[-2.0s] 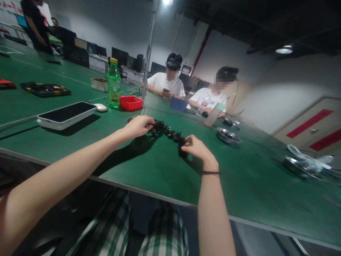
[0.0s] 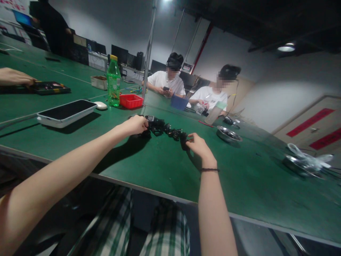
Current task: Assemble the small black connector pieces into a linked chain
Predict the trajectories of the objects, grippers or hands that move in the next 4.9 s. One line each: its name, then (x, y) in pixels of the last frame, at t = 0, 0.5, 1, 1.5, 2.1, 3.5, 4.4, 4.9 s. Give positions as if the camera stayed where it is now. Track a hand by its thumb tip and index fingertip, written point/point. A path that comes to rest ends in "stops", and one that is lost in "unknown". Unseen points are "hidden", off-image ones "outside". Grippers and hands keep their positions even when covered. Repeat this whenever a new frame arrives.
small black connector piece: hidden (150, 137) (153, 140) (153, 140) (153, 139) (155, 138) (157, 139) (158, 138)
left hand: (145, 129)/(148, 128) (149, 133)/(150, 133) (153, 134)/(155, 133) (154, 134)/(154, 136) (157, 132)/(153, 136) (149, 133)/(158, 131) (151, 135)/(152, 134) (151, 136)/(154, 130)
right hand: (188, 143)/(187, 137) (181, 137)/(179, 131) (176, 140)/(173, 135) (177, 139)/(173, 134) (174, 140)/(170, 135) (161, 140)/(154, 134) (158, 145)/(158, 140) (159, 144)/(159, 135)

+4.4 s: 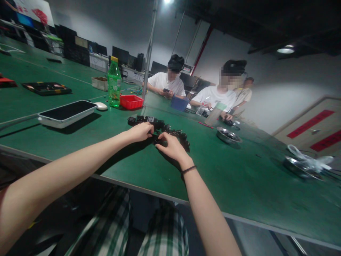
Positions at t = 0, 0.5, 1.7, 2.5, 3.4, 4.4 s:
left hand: (150, 136)/(152, 135) (151, 136)/(154, 131) (152, 137)/(157, 129) (154, 138)/(161, 130) (155, 140)/(162, 133) (154, 140)/(161, 135)
right hand: (157, 145)/(157, 140) (158, 145)/(158, 136) (162, 144)/(162, 134) (162, 142)/(162, 134) (160, 142)/(162, 135) (157, 144)/(161, 137)

